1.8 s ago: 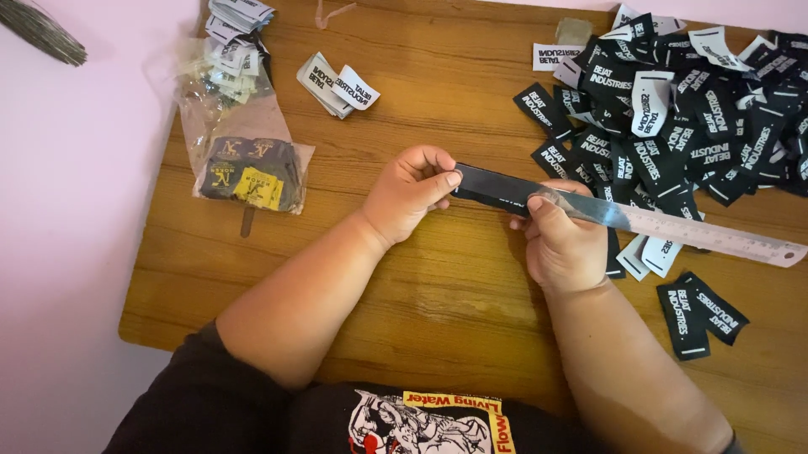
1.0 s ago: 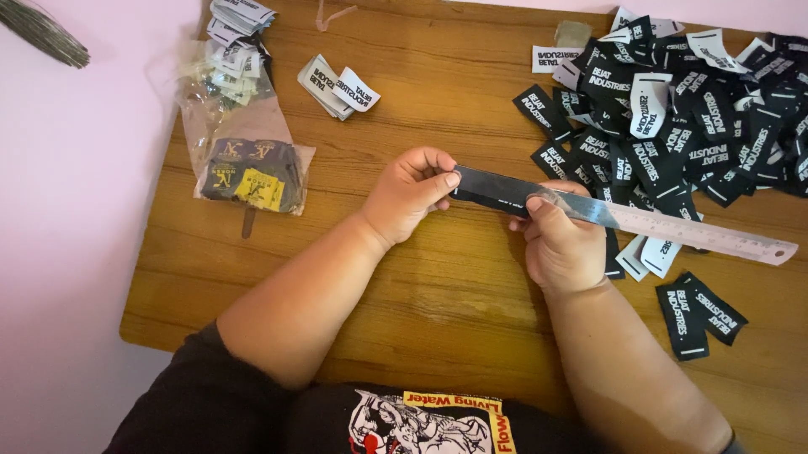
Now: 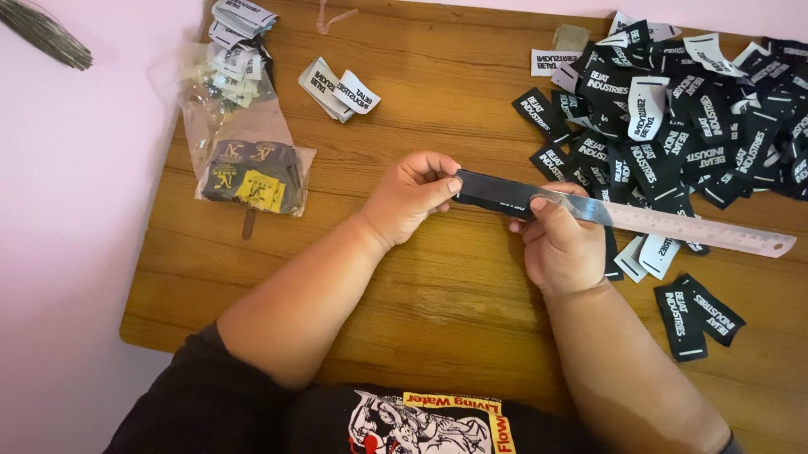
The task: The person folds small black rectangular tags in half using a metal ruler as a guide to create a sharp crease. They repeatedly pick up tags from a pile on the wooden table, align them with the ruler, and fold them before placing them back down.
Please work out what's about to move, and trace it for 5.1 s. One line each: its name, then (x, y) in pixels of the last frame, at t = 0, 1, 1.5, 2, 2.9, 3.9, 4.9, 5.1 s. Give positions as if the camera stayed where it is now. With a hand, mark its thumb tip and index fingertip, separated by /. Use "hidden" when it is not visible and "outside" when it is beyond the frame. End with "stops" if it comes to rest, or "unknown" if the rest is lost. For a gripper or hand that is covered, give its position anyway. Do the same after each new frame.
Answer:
metal ruler: (625, 217) (626, 206) (643, 222) (642, 241) (643, 243) (646, 246) stops
black woven tag: (494, 197) (465, 218) (458, 207) (476, 216) stops
left hand: (460, 184)/(455, 171) (467, 207)/(478, 198) (461, 191)/(468, 173) (469, 204)/(472, 193) stops
right hand: (537, 203)/(544, 194) (503, 222)/(502, 196) (540, 208)/(544, 187) (496, 216)/(502, 205) (494, 212)/(498, 210) stops

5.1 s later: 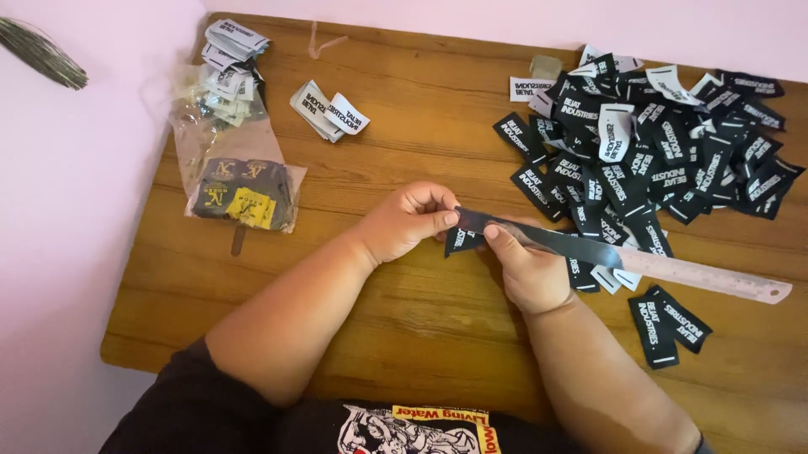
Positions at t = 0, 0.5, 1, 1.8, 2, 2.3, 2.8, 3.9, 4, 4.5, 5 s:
metal ruler: (622, 259) (623, 259) (623, 262) (617, 252) (628, 251) (590, 246) (614, 253) (600, 248) stops
black woven tag: (466, 233) (465, 236) (464, 237) (462, 242) (457, 246) (461, 227) (457, 216) (475, 219) stops
left hand: (458, 218)/(459, 208) (456, 217)/(456, 207) (457, 220)/(459, 209) (452, 228)/(457, 212) (458, 231)/(467, 214) (452, 222)/(450, 203) (442, 201)/(439, 191) (453, 209)/(451, 216) (452, 207)/(452, 214) (449, 200)/(451, 201) (450, 198)/(448, 194)
right hand: (478, 226)/(480, 231) (489, 222)/(482, 242) (490, 227)/(482, 243) (480, 231)/(476, 240) (467, 239)/(463, 230) (477, 231)/(477, 209) (472, 228)/(473, 224) (497, 223)/(504, 215) (509, 224)/(507, 212) (506, 221)/(513, 206) (503, 220)/(512, 206)

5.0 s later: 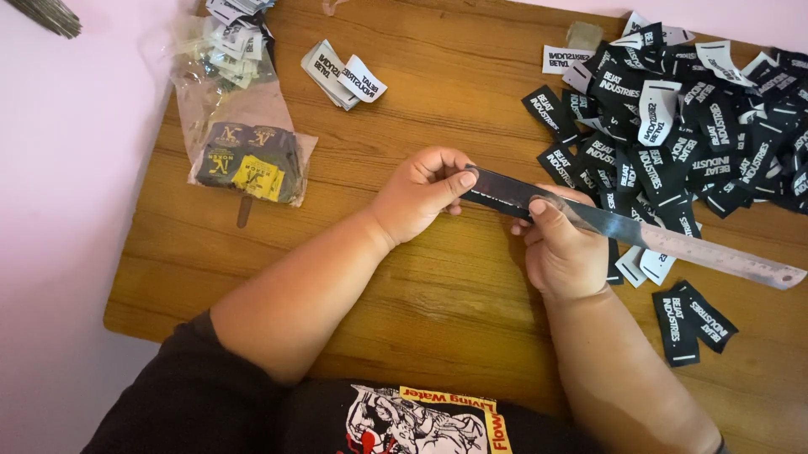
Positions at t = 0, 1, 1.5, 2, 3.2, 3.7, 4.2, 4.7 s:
right hand: (528, 202)/(538, 188) (549, 204)/(546, 198) stops

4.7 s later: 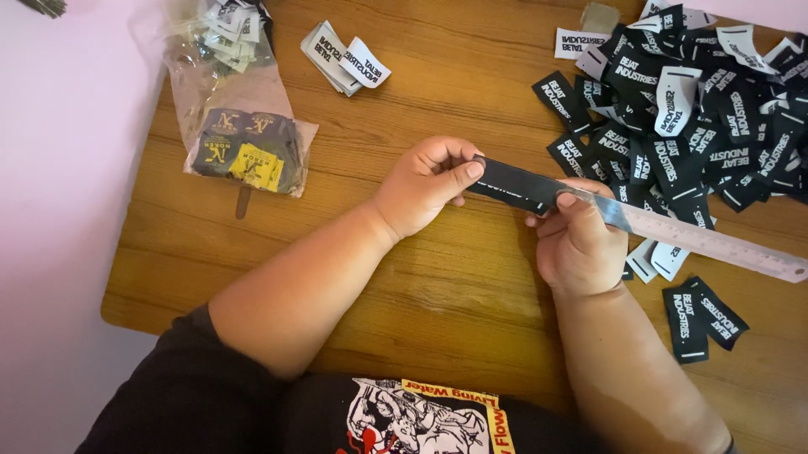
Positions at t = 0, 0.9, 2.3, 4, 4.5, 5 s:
metal ruler: (646, 223) (638, 219) (711, 291) (554, 208) (573, 193) (585, 212)
black woven tag: (514, 187) (504, 187) (608, 212) stops
left hand: (480, 167)/(477, 159) (477, 165)/(475, 160) (460, 214)/(472, 199) unknown
right hand: (559, 200)/(561, 187) (561, 196)/(562, 177) (678, 230)/(682, 202) (519, 199)/(517, 199) (535, 192)/(535, 185) (564, 214)/(560, 208)

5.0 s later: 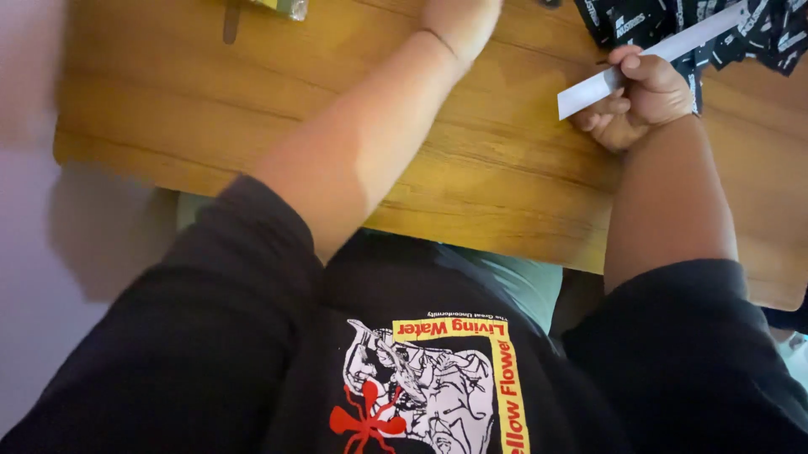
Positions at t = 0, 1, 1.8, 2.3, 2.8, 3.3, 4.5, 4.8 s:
metal ruler: (656, 55) (766, 47) outside outside outside outside outside outside
right hand: (624, 64)/(622, 53) (725, 82)/(735, 58) outside outside outside outside outside outside

